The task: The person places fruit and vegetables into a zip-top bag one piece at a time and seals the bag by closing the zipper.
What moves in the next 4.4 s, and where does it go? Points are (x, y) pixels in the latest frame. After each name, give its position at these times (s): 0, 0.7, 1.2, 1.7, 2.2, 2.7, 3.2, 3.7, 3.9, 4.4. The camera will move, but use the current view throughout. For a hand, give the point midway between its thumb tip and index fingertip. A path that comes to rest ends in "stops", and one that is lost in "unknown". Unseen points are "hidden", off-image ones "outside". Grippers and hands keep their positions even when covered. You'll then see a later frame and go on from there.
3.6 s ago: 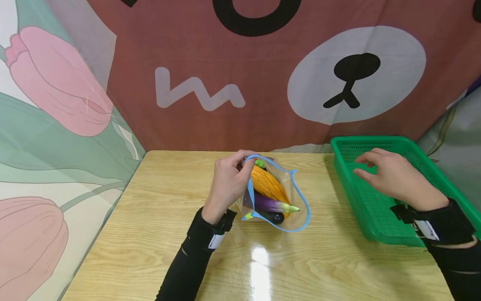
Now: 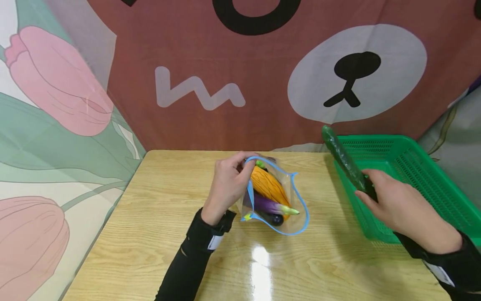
green cucumber: (353, 171) (312, 201) (305, 202) (279, 197) (265, 195) (260, 193) hidden hidden hidden (261, 202)
left hand: (259, 159) (262, 159) (261, 159) (262, 160) (264, 161) (262, 161) (264, 163) (267, 166) (266, 164) (265, 161)
right hand: (362, 186) (335, 214) (328, 215) (306, 211) (281, 209) (269, 202) (265, 205) (263, 209) (262, 211) (270, 215)

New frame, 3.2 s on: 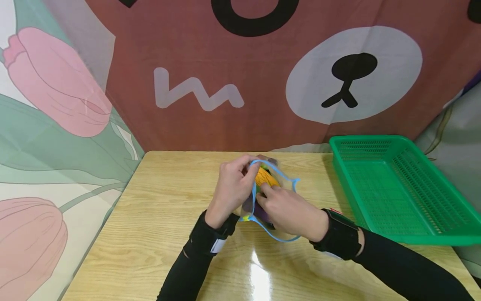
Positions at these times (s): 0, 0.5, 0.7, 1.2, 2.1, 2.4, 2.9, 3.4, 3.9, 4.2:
clear zip-top bag with blue zipper: (269, 196) (270, 197) (269, 196) (269, 195) (269, 184) (271, 177) (269, 169) stops
left hand: (263, 163) (265, 165) (265, 164) (264, 160) (261, 156) (255, 155) (251, 177) (247, 175) (245, 174) (242, 174)
right hand: (264, 204) (262, 208) (261, 210) (269, 215) (257, 209) (261, 196) (256, 179) stops

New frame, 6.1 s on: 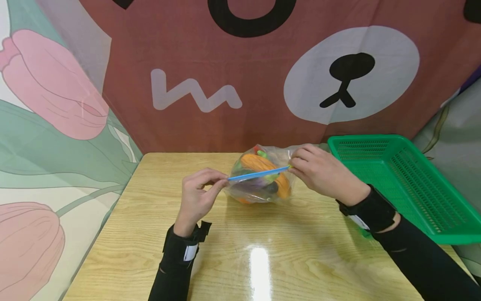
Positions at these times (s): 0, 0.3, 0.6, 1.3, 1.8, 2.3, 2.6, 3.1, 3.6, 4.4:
clear zip-top bag with blue zipper: (262, 175) (262, 175) (262, 174) (264, 175) (264, 174) (264, 174) (271, 177) (278, 184) (284, 195) hidden
left hand: (230, 181) (230, 181) (227, 181) (227, 181) (225, 181) (227, 182) (247, 196) (286, 222) (266, 191) unknown
right hand: (293, 171) (296, 168) (297, 165) (305, 163) (315, 159) (320, 156) (320, 156) (314, 171) (310, 184) unknown

